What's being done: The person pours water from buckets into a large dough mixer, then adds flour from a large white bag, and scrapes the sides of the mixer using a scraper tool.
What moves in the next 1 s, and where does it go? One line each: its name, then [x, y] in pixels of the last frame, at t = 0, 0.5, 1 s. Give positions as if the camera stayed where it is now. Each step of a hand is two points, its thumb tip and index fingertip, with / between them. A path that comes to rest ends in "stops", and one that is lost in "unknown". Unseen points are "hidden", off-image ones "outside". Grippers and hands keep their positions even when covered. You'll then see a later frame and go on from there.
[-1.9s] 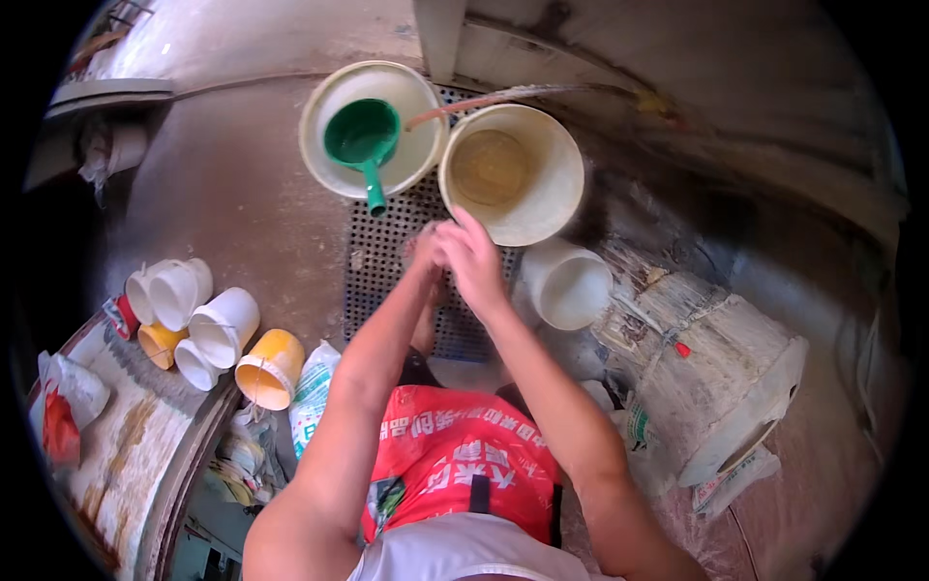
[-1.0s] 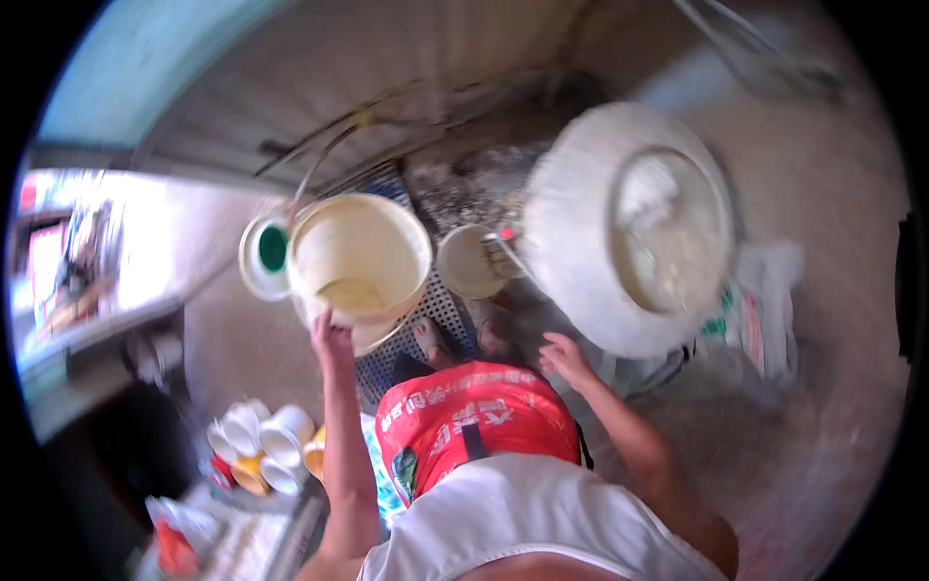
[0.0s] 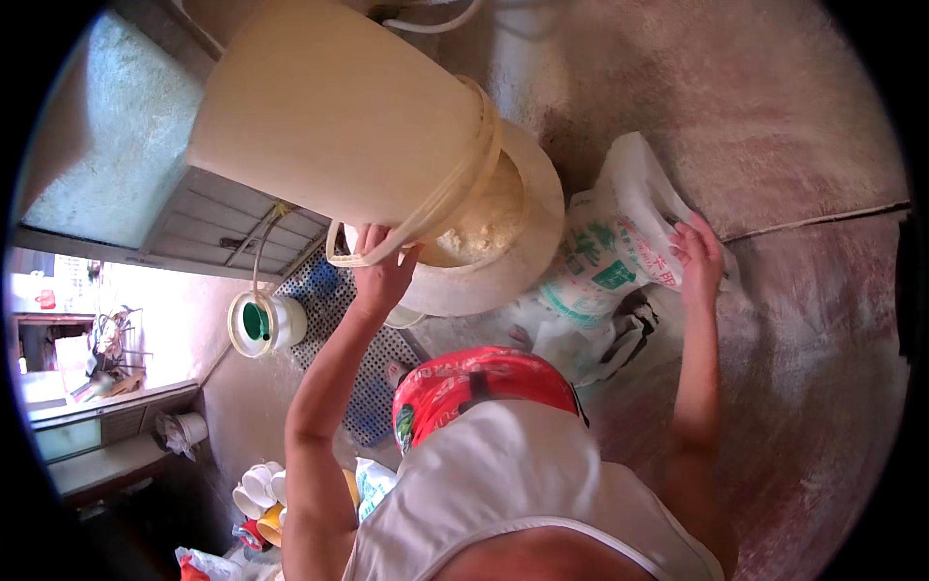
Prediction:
large cream plastic bucket: [348, 128] [439, 138] [426, 135]
left hand: [415, 245]/[407, 231] [454, 269]/[457, 258] [449, 278]/[450, 269]
right hand: [691, 232]/[690, 217] [745, 215]/[742, 197] unknown

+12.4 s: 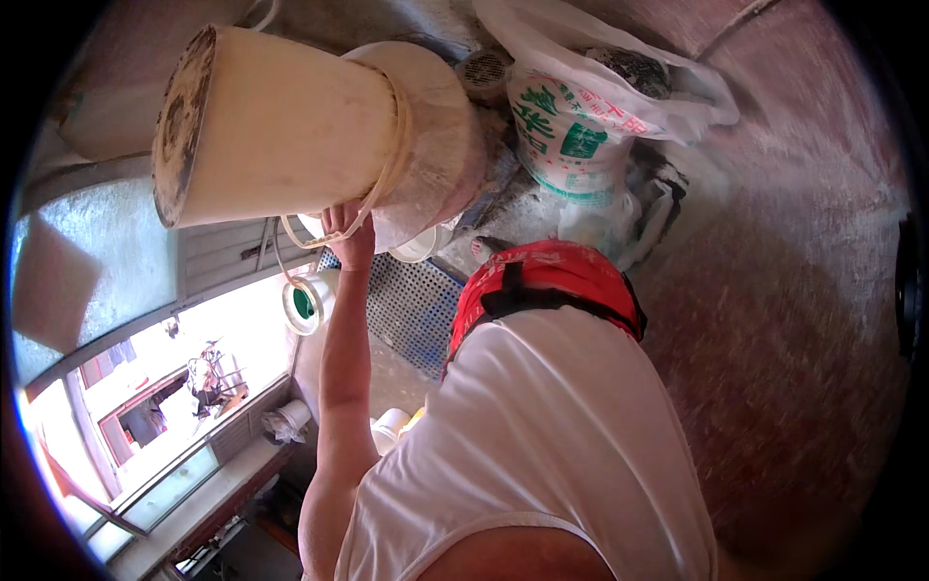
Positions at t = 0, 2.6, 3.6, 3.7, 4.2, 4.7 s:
large cream plastic bucket: [283, 131] [294, 107] [250, 161] [246, 170] [265, 259] [324, 255]
left hand: [365, 205]/[358, 202] [373, 208]/[368, 201] [238, 216]/[230, 218] [230, 228]/[226, 230] [284, 304]/[283, 300] [319, 317]/[325, 320]

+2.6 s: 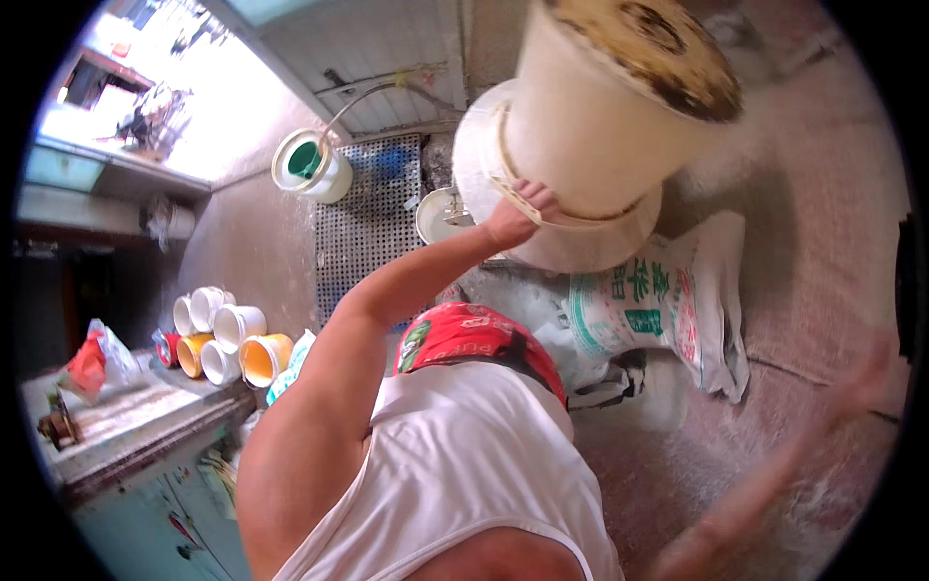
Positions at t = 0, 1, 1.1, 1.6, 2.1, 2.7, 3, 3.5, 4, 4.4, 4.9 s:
large cream plastic bucket: [610, 105] [536, 68] [516, 62] [382, 108] [374, 150] [374, 141] stops
green plastic water scoop: [303, 161] [303, 161] [303, 161] [303, 161] [303, 161] [303, 161] [305, 160] [314, 168] [306, 161] [300, 154] [293, 126]
left hand: [546, 219]/[549, 210] [499, 85]/[477, 69] [469, 74]/[451, 65] [348, 157]/[346, 152] [314, 186]/[314, 192] [309, 273]/[310, 279] [303, 284]/[305, 290] [310, 291]/[312, 296] [309, 293]/[311, 297] [302, 285]/[304, 289] [287, 285]/[290, 289]
right hand: [872, 353]/[884, 343] [624, 262]/[625, 252] [607, 245]/[609, 235] [412, 158]/[410, 163] [394, 173]/[391, 179] [323, 178]/[327, 170] [317, 177]/[321, 178] [329, 183]/[333, 179] [322, 179]/[325, 177] [315, 175]/[318, 173] [305, 160]/[311, 153]

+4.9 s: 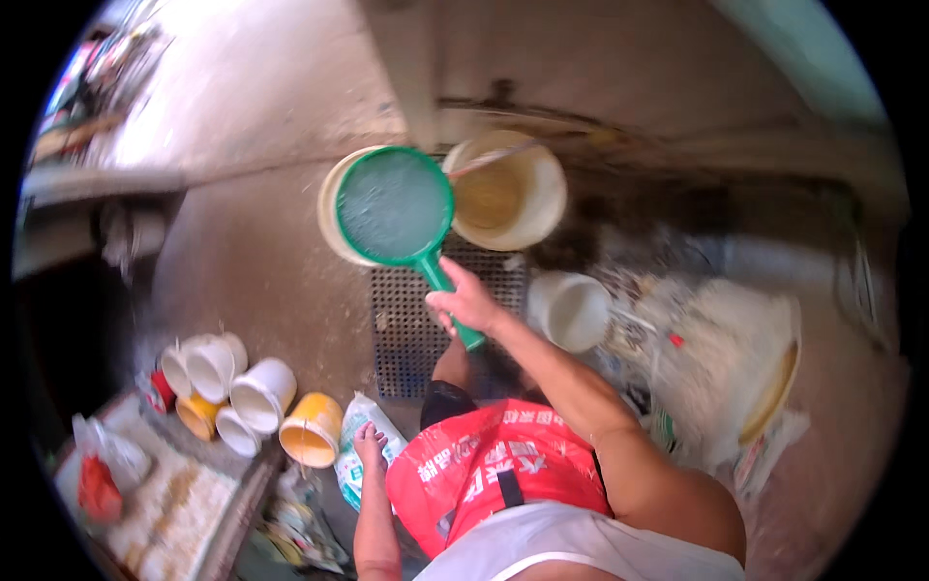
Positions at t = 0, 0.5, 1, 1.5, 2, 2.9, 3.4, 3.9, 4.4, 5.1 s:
green plastic water scoop: [398, 212] [836, 492] [814, 510] [816, 506] [821, 496] [826, 493] [841, 506] [559, 283] [366, 208] [377, 204]
left hand: [371, 425]/[371, 422] [356, 401]/[354, 392] [411, 412]/[407, 401] [402, 420]/[400, 411] [405, 422]/[402, 414] [412, 424]/[408, 415] [400, 433]/[397, 425] [375, 454]/[375, 450] [370, 451]/[371, 448] [373, 438]/[376, 435]
right hand: [432, 300]/[429, 263] [744, 551]/[763, 502] [769, 523]/[780, 508] [772, 517]/[783, 505] [776, 509]/[788, 499] [775, 511]/[795, 503] [785, 523]/[807, 514] [558, 364]/[563, 324] [384, 234]/[387, 227] [393, 229]/[395, 227]

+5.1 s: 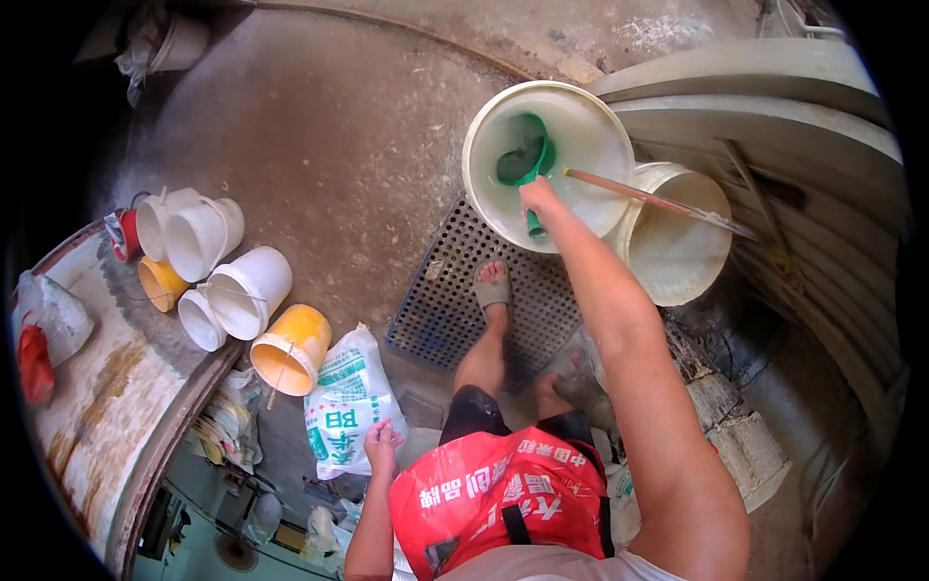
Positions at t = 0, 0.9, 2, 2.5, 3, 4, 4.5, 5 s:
green plastic water scoop: [525, 154] [540, 146] [774, 572] outside outside outside outside outside
left hand: [387, 425]/[389, 419] [381, 423]/[382, 417] [395, 439]/[395, 427] [487, 464]/[486, 449] [466, 487]/[466, 476] [480, 483]/[478, 470] [480, 485]/[480, 475] [532, 523]/[532, 508]
right hand: [521, 191]/[522, 189] [539, 213]/[541, 199] outside outside outside outside outside outside

